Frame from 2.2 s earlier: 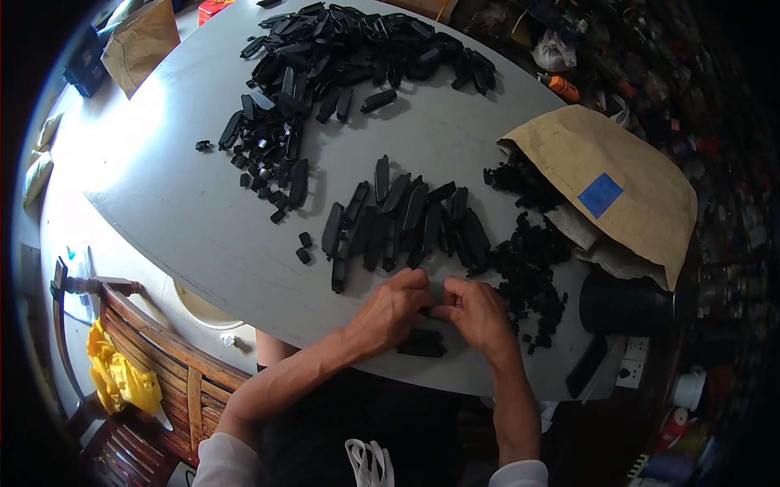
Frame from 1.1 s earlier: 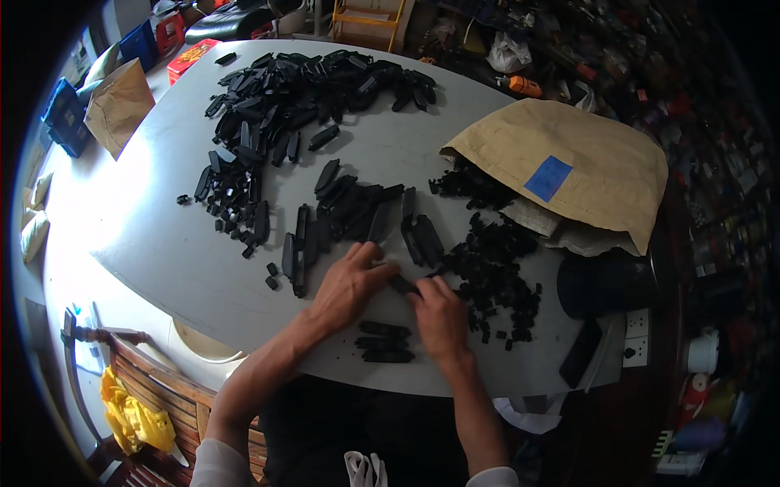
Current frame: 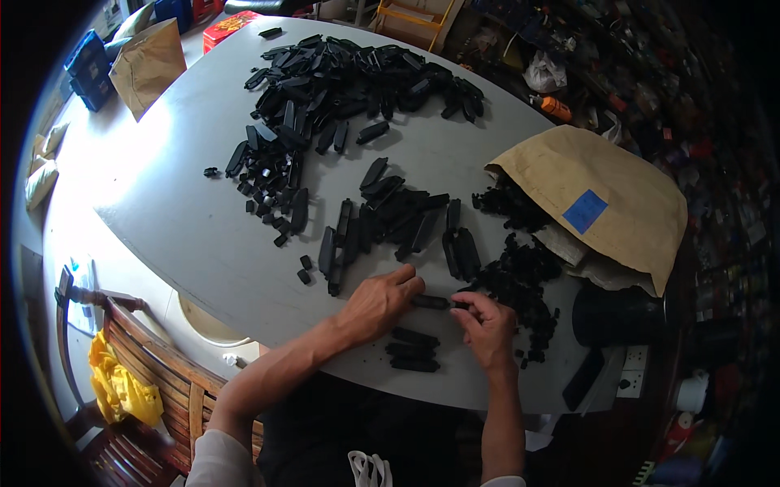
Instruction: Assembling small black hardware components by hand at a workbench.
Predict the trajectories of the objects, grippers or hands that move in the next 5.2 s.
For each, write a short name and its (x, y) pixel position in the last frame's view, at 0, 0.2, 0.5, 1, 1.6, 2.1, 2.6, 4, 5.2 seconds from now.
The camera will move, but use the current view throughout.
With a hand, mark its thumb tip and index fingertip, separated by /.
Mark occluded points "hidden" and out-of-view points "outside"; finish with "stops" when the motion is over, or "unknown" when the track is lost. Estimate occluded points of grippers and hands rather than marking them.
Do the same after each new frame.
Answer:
long black plastic housing: (430, 302) (427, 302) (423, 303) (421, 305) (417, 307) (432, 314) (429, 313) (418, 309) (414, 326)
small black plastic clip: (461, 304) (440, 303) hidden hidden hidden hidden hidden hidden hidden
small black plastic clip: hidden hidden hidden hidden hidden (518, 354) (486, 334) hidden hidden
left hand: (410, 305)/(416, 294) (413, 307)/(418, 294) (415, 309)/(420, 295) (416, 309)/(419, 299) (406, 315)/(413, 304) (408, 315)/(418, 301) (405, 314)/(413, 298) (410, 318)/(414, 305) (444, 267)/(454, 255)
right hand: (455, 312)/(452, 301) (437, 306)/(438, 292) (441, 312)/(440, 302) (442, 314)/(439, 302) (436, 313)/(428, 308) (523, 356)/(528, 350) (481, 339)/(486, 333) (427, 307)/(443, 310) (483, 333)/(491, 321)

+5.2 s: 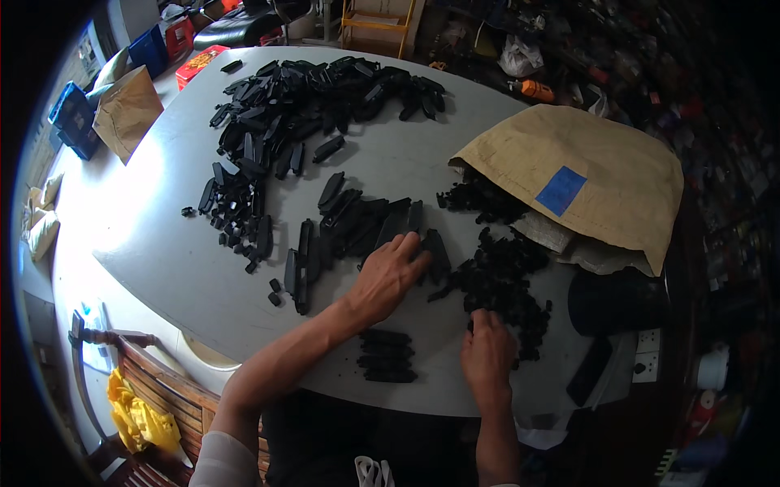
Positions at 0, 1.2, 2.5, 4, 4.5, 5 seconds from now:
long black plastic housing: (422, 259) (395, 302) stops
small black plastic clip: (472, 325) hidden (412, 285) hidden hidden hidden
left hand: (414, 272)/(423, 259) (381, 301)/(383, 293) (382, 305)/(380, 292) (380, 308)/(380, 297) (375, 310)/(382, 298) (377, 313)/(379, 296)
right hand: (470, 335)/(476, 322) (406, 270)/(402, 257) (423, 289)/(415, 277) (406, 306)/(412, 300) (408, 301)/(393, 298) (513, 327)/(515, 324)

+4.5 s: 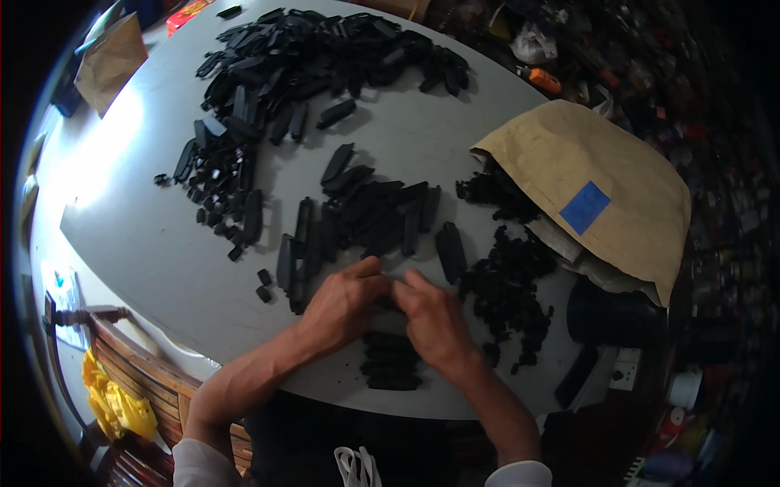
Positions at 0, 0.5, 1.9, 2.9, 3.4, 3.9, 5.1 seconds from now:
long black plastic housing: (390, 303) (395, 303) (400, 305) (390, 301) (390, 300) (392, 302) (394, 325)
long black plastic housing: hidden hidden hidden hidden hidden (440, 248) (432, 267)
small black plastic clip: hidden (512, 329) (461, 328) (402, 293) (400, 295) hidden hidden
left hand: (375, 306)/(384, 295) (375, 309)/(380, 292) (380, 307)/(386, 292) (386, 303)/(382, 294) (383, 299)/(382, 295) (387, 305)/(384, 299) (420, 275)/(433, 265)
right hand: (412, 298)/(396, 294) (513, 330)/(516, 328) (461, 323)/(459, 312) (403, 292)/(404, 293) (403, 297)/(410, 297) (406, 293)/(421, 293) (453, 299)/(449, 288)

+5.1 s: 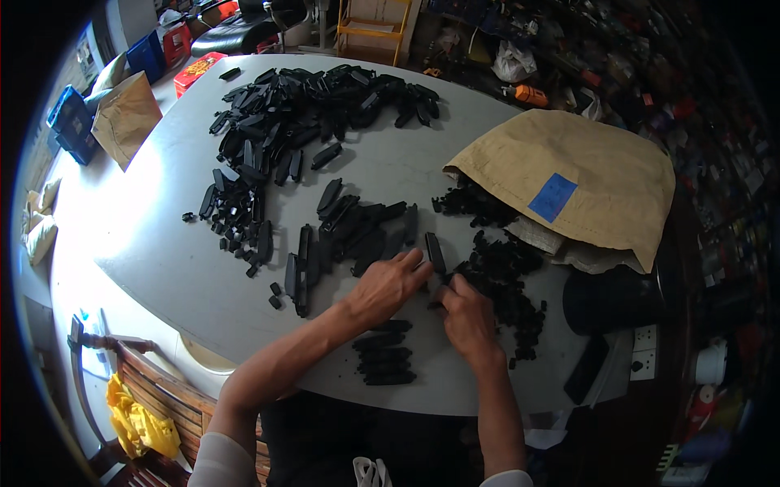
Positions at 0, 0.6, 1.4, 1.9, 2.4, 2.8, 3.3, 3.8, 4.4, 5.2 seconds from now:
long black plastic housing: (420, 275) (401, 289) (406, 294) (403, 299) (395, 297) (404, 296) (404, 299) (392, 294) (394, 295) (381, 318)
long black plastic housing: (435, 253) (435, 253) (435, 253) (435, 253) (435, 253) (435, 253) (435, 253) (435, 253) (435, 253) (453, 247)
small black plastic clip: (436, 304) (440, 292) (422, 293) hidden hidden hidden hidden hidden hidden hidden
small black plastic clip: hidden hidden hidden hidden hidden (513, 360) (444, 324) (402, 289) hidden hidden
left hand: (411, 283)/(421, 273) (388, 294)/(396, 280) (396, 298)/(393, 290) (392, 297)/(391, 294) (389, 307)/(391, 294) (387, 306)/(389, 289) (388, 305)/(390, 289) (390, 303)/(392, 289) (391, 304)/(394, 291) (361, 305)/(374, 297)
right hand: (446, 304)/(441, 294) (440, 298)/(435, 281) (420, 297)/(420, 286) (423, 298)/(426, 295) (414, 300)/(408, 293) (511, 366)/(520, 359) (455, 321)/(451, 315) (401, 292)/(401, 295) (408, 290)/(421, 285) (451, 262)/(465, 263)

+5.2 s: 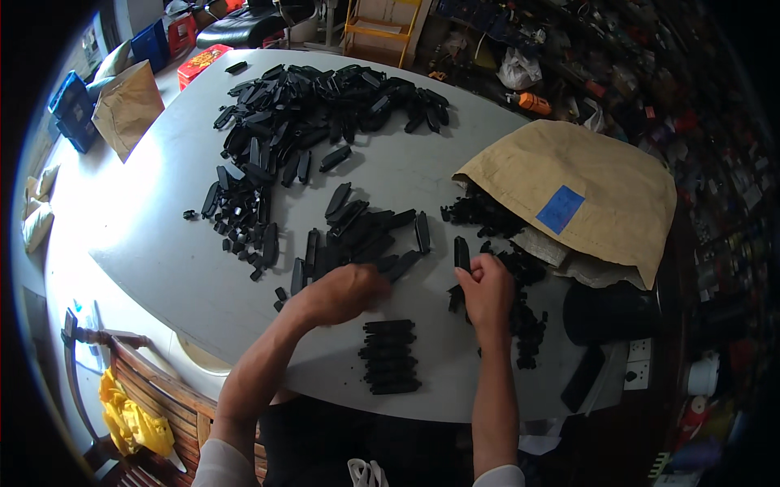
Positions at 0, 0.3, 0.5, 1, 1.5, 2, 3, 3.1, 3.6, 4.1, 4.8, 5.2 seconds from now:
long black plastic housing: (462, 257) (429, 290) (411, 290) (407, 283) (412, 286) (406, 286) (413, 293) (419, 294) (402, 288) (418, 297) (418, 297) (408, 291)
small black plastic clip: hidden hidden hidden (452, 308) (443, 293) (424, 281) hidden hidden hidden hidden hidden hidden
small black plastic clip: hidden hidden hidden hidden hidden hidden hidden hidden hidden (524, 348) (466, 303) (421, 287)
left hand: (367, 311)/(380, 304) (386, 266)/(391, 257) (411, 290)/(413, 282) (399, 287)/(408, 272) (399, 294)/(401, 276) (399, 294)/(402, 281) (403, 296)/(411, 288) (409, 298)/(421, 289) (392, 300)/(397, 289) (395, 302)/(402, 285) (402, 303)/(408, 288) (403, 298)/(402, 283)
right hand: (459, 271)/(472, 273) (426, 307)/(439, 303) (417, 307)/(425, 302) (457, 315)/(452, 298) (441, 298)/(443, 287) (424, 279)/(428, 281) (438, 284)/(433, 283) (438, 284)/(432, 281) (420, 291)/(416, 289) (523, 350)/(529, 345) (470, 304)/(463, 290) (423, 285)/(423, 283)

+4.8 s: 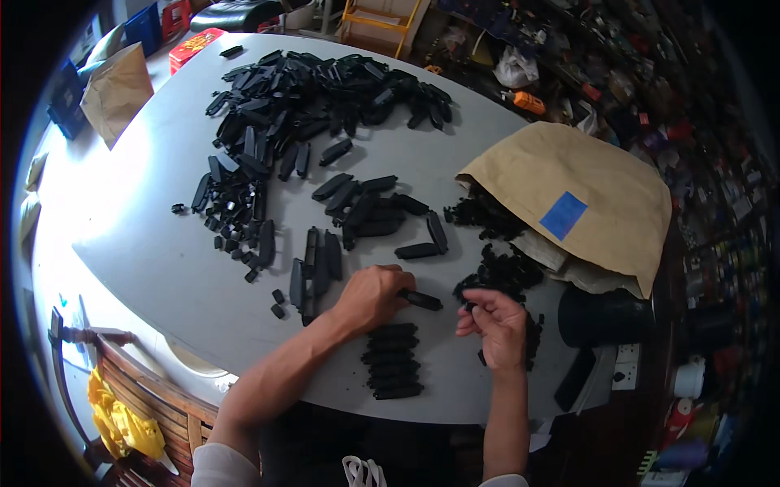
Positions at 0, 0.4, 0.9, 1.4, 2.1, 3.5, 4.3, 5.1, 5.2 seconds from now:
long black plastic housing: (420, 300) (411, 293) (410, 291) (414, 298) (407, 315) stops
long black plastic housing: (418, 251) (418, 251) (418, 251) (418, 251) (421, 252) (415, 280) (409, 280) (414, 283) (414, 282)
small black plastic clip: (469, 306) (422, 288) hidden hidden hidden hidden hidden hidden hidden
small black plastic clip: hidden hidden hidden (482, 354) (479, 347) (433, 271) hidden hidden hidden
left hand: (402, 304)/(408, 289) (403, 299)/(403, 284) (400, 297)/(401, 285) (391, 302)/(391, 289) (401, 257)/(406, 243) (399, 286)/(400, 273) stops
right hand: (473, 307)/(466, 293) (424, 286)/(424, 284) (414, 285)/(421, 283) (442, 293)/(447, 293) (475, 348)/(480, 337) (435, 275)/(440, 265) (428, 271)/(428, 269) (502, 343)/(503, 335) (499, 343)/(500, 336)

